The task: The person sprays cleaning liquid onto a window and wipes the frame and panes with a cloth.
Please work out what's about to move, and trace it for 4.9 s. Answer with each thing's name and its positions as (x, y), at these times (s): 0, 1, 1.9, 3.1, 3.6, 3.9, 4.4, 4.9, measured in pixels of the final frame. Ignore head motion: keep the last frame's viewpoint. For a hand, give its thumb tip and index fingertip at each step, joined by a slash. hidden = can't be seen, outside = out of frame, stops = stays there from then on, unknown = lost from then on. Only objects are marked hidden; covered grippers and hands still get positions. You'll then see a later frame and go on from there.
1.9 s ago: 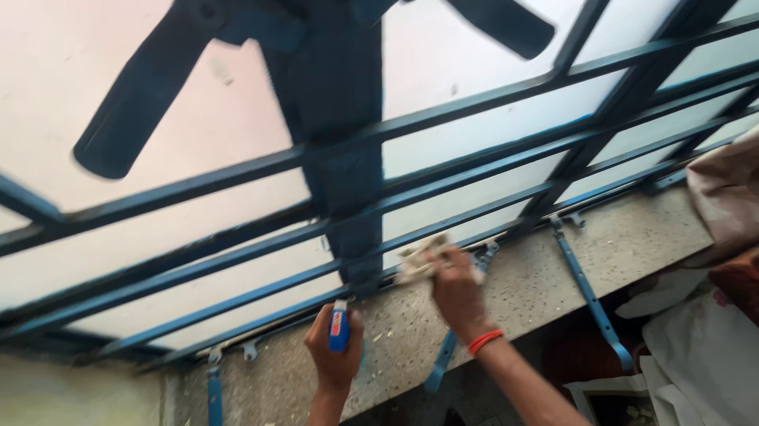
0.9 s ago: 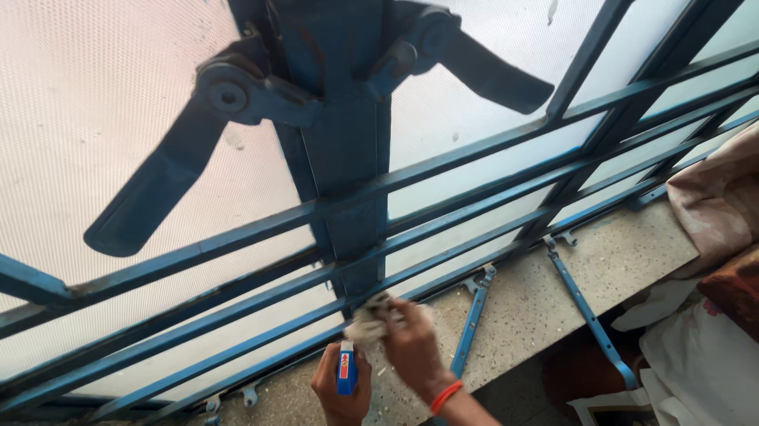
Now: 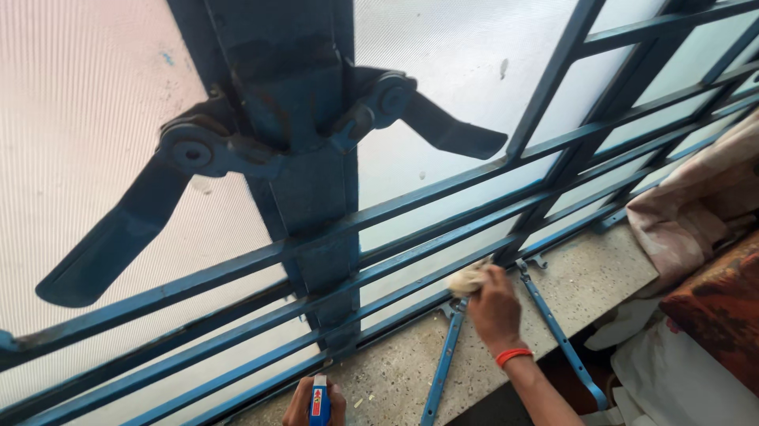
blue spray bottle: (319, 404) (376, 394) (370, 372) (339, 383) outside outside outside (285, 422)
crumpled off-white cloth: (468, 279) (405, 316) (412, 310) (446, 291) (351, 353) (428, 314) (376, 330) (366, 342)
left hand: (330, 382)/(328, 387) (395, 390)/(385, 368) (391, 366)/(382, 354) (349, 367)/(341, 373) (300, 410)/(299, 411) (286, 413)/(288, 422) (289, 403)/(282, 409) (296, 396)/(290, 401)
right hand: (471, 289)/(480, 273) (423, 312)/(416, 298) (420, 318)/(421, 298) (456, 298)/(456, 275) (366, 365)/(370, 339) (432, 317)/(437, 301) (382, 338)/(386, 320) (371, 333)/(370, 325)

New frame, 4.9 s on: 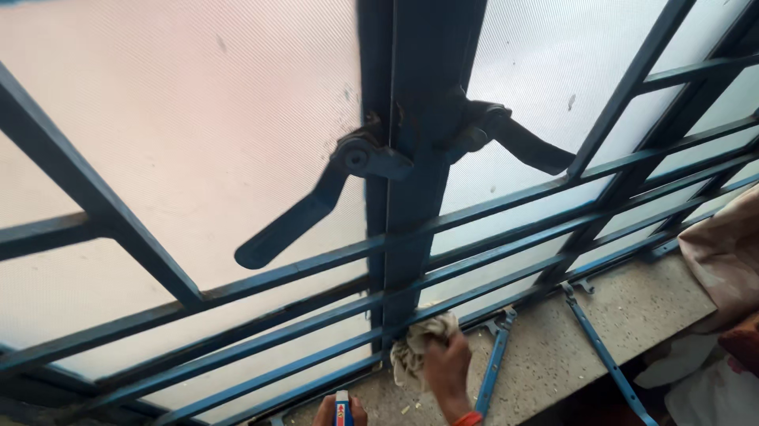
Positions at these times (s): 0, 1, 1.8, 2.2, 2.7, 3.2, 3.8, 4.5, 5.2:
blue spray bottle: (343, 411) hidden (341, 416) (346, 390) (350, 381) (358, 376) (357, 383) (358, 381) (359, 389)
crumpled off-white cloth: (422, 343) (501, 321) (436, 329) (411, 341) (407, 343) (412, 339) (430, 342) (541, 291) (535, 289)
left hand: (354, 389)/(348, 392) (349, 388)/(344, 389) (351, 395)/(347, 394) (360, 379)/(352, 378) (364, 365)/(359, 365) (369, 361)/(363, 358) (367, 367)/(364, 362) (367, 365)/(365, 361) (370, 369)/(373, 360)
right hand: (427, 336)/(426, 329) (493, 325)/(508, 321) (446, 341)/(451, 326) (424, 350)/(424, 339) (422, 349)/(427, 335) (423, 353)/(423, 335) (442, 344)/(444, 336) (531, 300)/(543, 289) (536, 296)/(545, 278)

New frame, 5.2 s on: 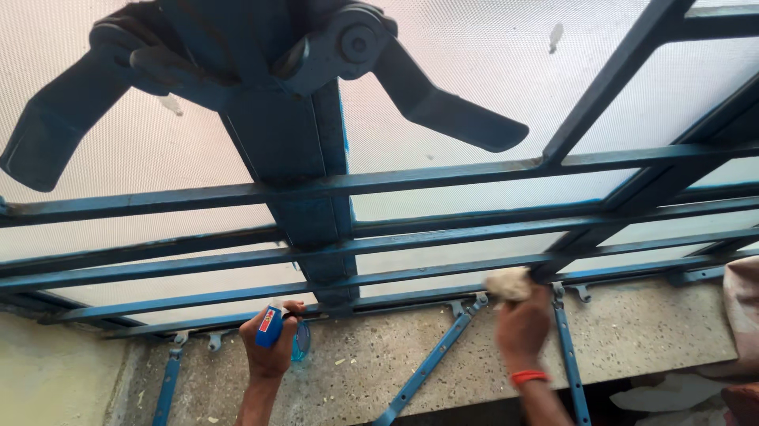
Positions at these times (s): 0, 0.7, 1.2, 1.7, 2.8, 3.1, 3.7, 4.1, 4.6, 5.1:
blue spray bottle: (274, 329) (285, 322) (300, 327) (299, 325) (299, 322) (293, 323) (290, 324) stops
crumpled off-white cloth: (508, 285) (461, 289) (433, 305) (448, 296) (345, 307) (470, 287) (473, 286) (348, 310) (379, 300) (442, 297)
left hand: (293, 314)/(300, 306) (302, 312)/(305, 293) (311, 321)/(313, 305) (309, 317)/(306, 307) (312, 314)/(309, 308) (310, 313)/(309, 310) (303, 316)/(302, 311) (308, 317)/(303, 312) (306, 321)/(300, 310) (302, 321)/(296, 312)
right hand: (506, 293)/(523, 277) (457, 294)/(471, 290) (429, 319)/(434, 307) (440, 312)/(449, 299) (366, 323)/(361, 303) (467, 293)/(479, 281) (472, 291)/(484, 280) (366, 311)/(365, 298) (389, 305)/(393, 291) (436, 302)/(452, 291)

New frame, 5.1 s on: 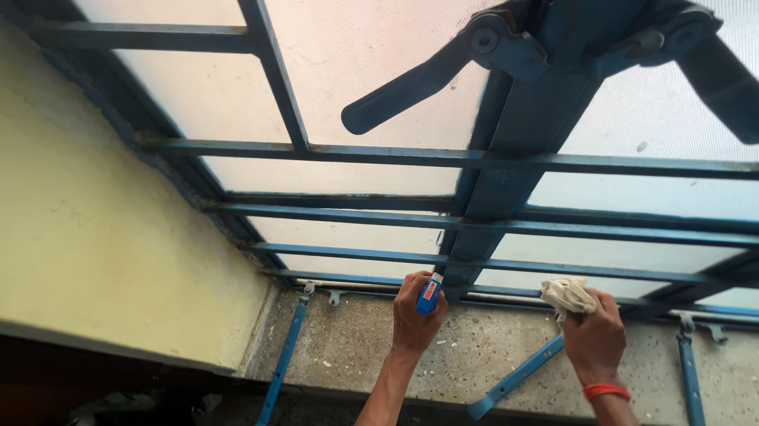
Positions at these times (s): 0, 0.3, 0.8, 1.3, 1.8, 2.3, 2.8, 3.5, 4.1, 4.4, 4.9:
blue spray bottle: (429, 296) (431, 293) (427, 299) (424, 300) (441, 300) (433, 290) (436, 293) (432, 309) (433, 317) (428, 318) (420, 328)
crumpled off-white cloth: (567, 297) (461, 295) (564, 295) (652, 304) (484, 295) (563, 300) (602, 303) (583, 307) (505, 335) (628, 325) (539, 324)
left hand: (439, 290)/(434, 281) (446, 285)/(436, 279) (448, 287)/(441, 290) (443, 290)/(438, 292) (455, 292)/(445, 281) (450, 291)/(446, 290) (449, 293)/(449, 293) (446, 308)/(444, 297) (443, 319)/(434, 303) (447, 316)/(437, 313) (443, 316)/(435, 310)
right hand: (559, 300)/(579, 293) (481, 308)/(477, 293) (562, 298)/(583, 294) (649, 311)/(665, 297) (505, 304)/(496, 285) (569, 304)/(582, 295) (613, 313)/(621, 299) (596, 315)/(604, 299) (507, 331)/(486, 315) (638, 339)/(639, 321) (563, 331)/(552, 309)

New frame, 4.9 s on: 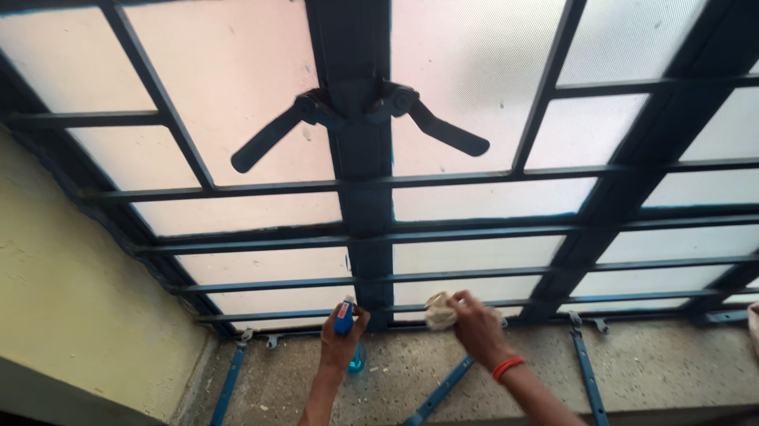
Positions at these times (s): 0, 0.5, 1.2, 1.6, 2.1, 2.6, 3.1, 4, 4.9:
blue spray bottle: (347, 328) (376, 323) (403, 323) (392, 328) (391, 335) (393, 318) (394, 279) (388, 289) (368, 270)
crumpled off-white cloth: (441, 311) (441, 301) (437, 316) (501, 284) (451, 278) (558, 273) (442, 278) (425, 281) (416, 228)
left hand: (365, 315)/(359, 312) (395, 304)/(388, 307) (421, 313)/(411, 318) (411, 324)/(398, 322) (411, 329)/(399, 336) (412, 310)/(395, 306) (410, 269)/(405, 269) (402, 281)/(397, 277) (385, 257)/(371, 251)
right hand: (458, 313)/(449, 298) (452, 307)/(451, 295) (452, 324)/(452, 309) (512, 291)/(517, 274) (455, 290)/(437, 269) (548, 287)/(552, 265) (426, 297)/(420, 289) (443, 303)/(428, 275) (424, 246)/(425, 225)

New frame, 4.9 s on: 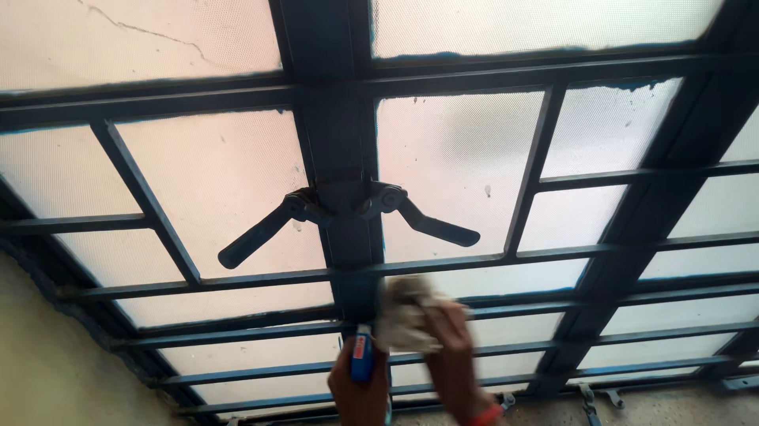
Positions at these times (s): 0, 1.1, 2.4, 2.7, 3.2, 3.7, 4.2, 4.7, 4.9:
blue spray bottle: (363, 359) (328, 367) (339, 395) (338, 398) (333, 391) (330, 385) (315, 400) (333, 406) (338, 420)
crumpled off-white cloth: (410, 311) (388, 322) (476, 326) (588, 314) (399, 336) (523, 312) (491, 314) (564, 309) (428, 326)
left hand: (380, 344)/(365, 336) (342, 323)/(335, 335) (349, 334)/(340, 341) (353, 333)/(345, 346) (350, 340)/(341, 348) (346, 336)/(342, 353) (341, 348)/(338, 356) (358, 358)/(351, 354) (348, 349)/(334, 341)
right hand: (419, 330)/(420, 309) (382, 348)/(394, 326) (485, 342)/(491, 328) (582, 333)/(595, 318) (407, 354)/(410, 339) (510, 329)/(535, 318) (496, 336)/(511, 311) (547, 328)/(578, 306) (423, 347)/(438, 321)

